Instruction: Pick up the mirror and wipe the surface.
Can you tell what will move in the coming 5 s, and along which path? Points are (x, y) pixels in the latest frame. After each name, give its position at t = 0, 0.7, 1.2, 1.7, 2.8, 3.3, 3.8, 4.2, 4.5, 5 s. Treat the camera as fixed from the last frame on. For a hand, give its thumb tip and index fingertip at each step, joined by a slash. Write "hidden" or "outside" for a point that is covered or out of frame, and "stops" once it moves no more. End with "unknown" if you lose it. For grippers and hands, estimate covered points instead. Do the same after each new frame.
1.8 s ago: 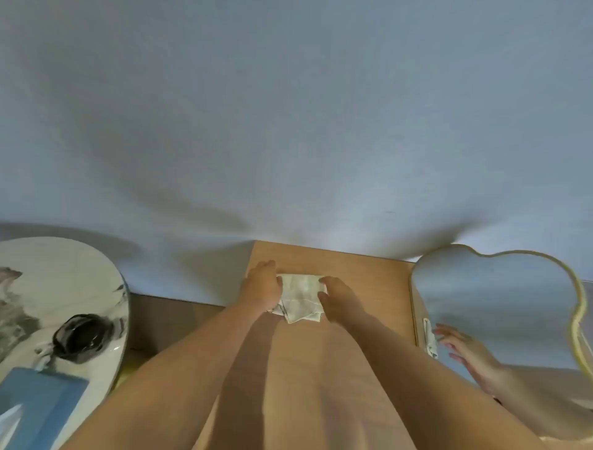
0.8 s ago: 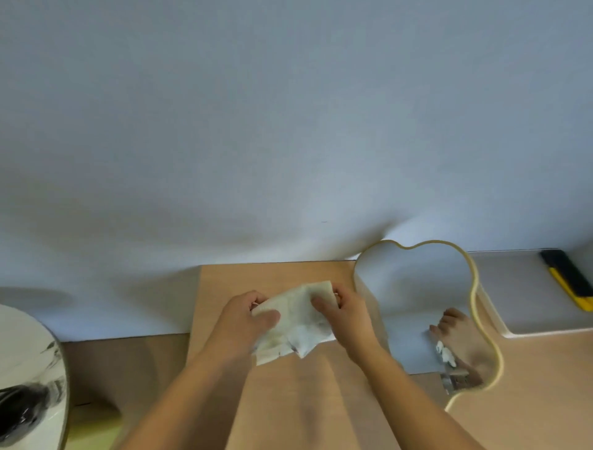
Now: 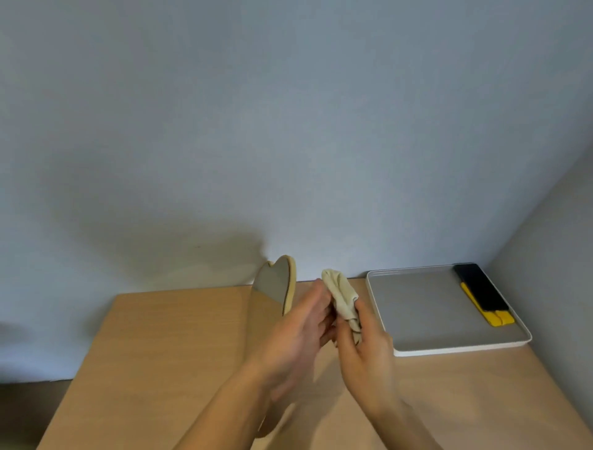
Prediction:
cream cloth rag: (343, 299) (333, 328) (294, 332) (158, 371) (191, 370) (201, 299) (190, 292) (230, 299) (250, 294) (222, 298)
cloud-shaped wooden mirror: (271, 329) (281, 333) (225, 338) (198, 340) (190, 342) (187, 347) (190, 350) (191, 347) (192, 344) (194, 342)
left hand: (326, 281)/(354, 283) (285, 319)/(273, 274) (214, 295)/(211, 279) (168, 311)/(174, 298) (159, 322)/(163, 302) (162, 322)/(166, 301) (162, 323)/(166, 300) (161, 323)/(163, 299) (164, 321)/(167, 295) (166, 318)/(168, 291)
right hand: (343, 318)/(338, 301) (331, 328)/(330, 319) (295, 332)/(296, 320) (163, 392)/(165, 359) (198, 405)/(199, 363) (206, 313)/(206, 290) (208, 299)/(202, 291) (244, 313)/(238, 299) (260, 303)/(257, 291) (223, 301)/(228, 294)

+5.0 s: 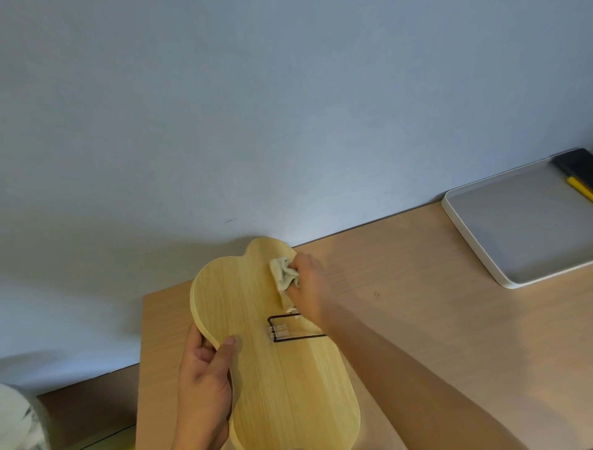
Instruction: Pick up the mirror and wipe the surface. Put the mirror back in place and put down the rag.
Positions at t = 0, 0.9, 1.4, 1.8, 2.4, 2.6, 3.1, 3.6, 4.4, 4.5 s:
cream cloth rag: (284, 278) (306, 280) (268, 276) (308, 270) (301, 267) (305, 256) (330, 294) (402, 361) (482, 332) (481, 335)
cloud-shaped wooden mirror: (275, 349) (273, 347) (276, 347) (266, 348) (267, 351) (267, 348) (278, 343) (311, 336) (316, 338) (317, 338)
left hand: (233, 337)/(222, 303) (234, 339)/(226, 303) (236, 334)/(226, 299) (227, 351)/(214, 309) (227, 350)/(216, 309) (229, 347)/(216, 308) (246, 327)/(238, 290) (303, 306)/(303, 271) (318, 298)/(308, 259) (319, 297)/(307, 257)
right hand: (285, 281)/(289, 272) (312, 278)/(311, 268) (279, 274)/(273, 270) (319, 271)/(311, 262) (315, 271)/(308, 266) (325, 264)/(312, 249) (346, 305)/(330, 298) (412, 347)/(389, 344) (500, 329)/(493, 304) (490, 320)/(488, 297)

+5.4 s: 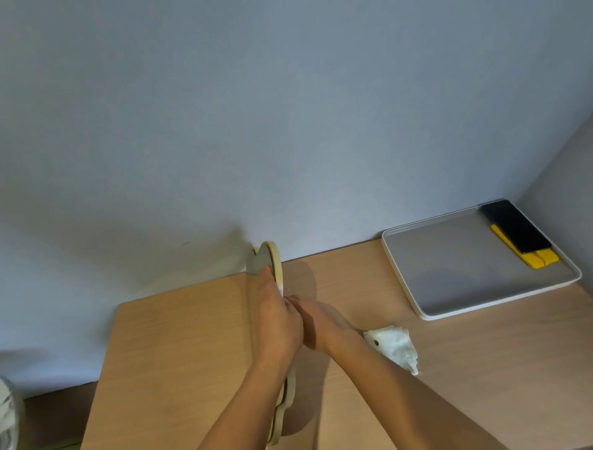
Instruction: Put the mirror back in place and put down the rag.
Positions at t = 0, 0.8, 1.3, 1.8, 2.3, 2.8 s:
cream cloth rag: (395, 347) (396, 355) (413, 373) outside (124, 325) (135, 324)
cloud-shaped wooden mirror: (273, 341) (288, 289) stops
left hand: (279, 297)/(259, 262) (396, 374)/(396, 372) (412, 394)/(407, 389) outside/(78, 445) (117, 331)/(123, 324) (126, 325)/(127, 325)
right hand: (282, 320)/(283, 318) (392, 338)/(385, 318) (413, 362)/(412, 352) outside/(113, 377) (141, 320)/(147, 318) (148, 322)/(162, 316)

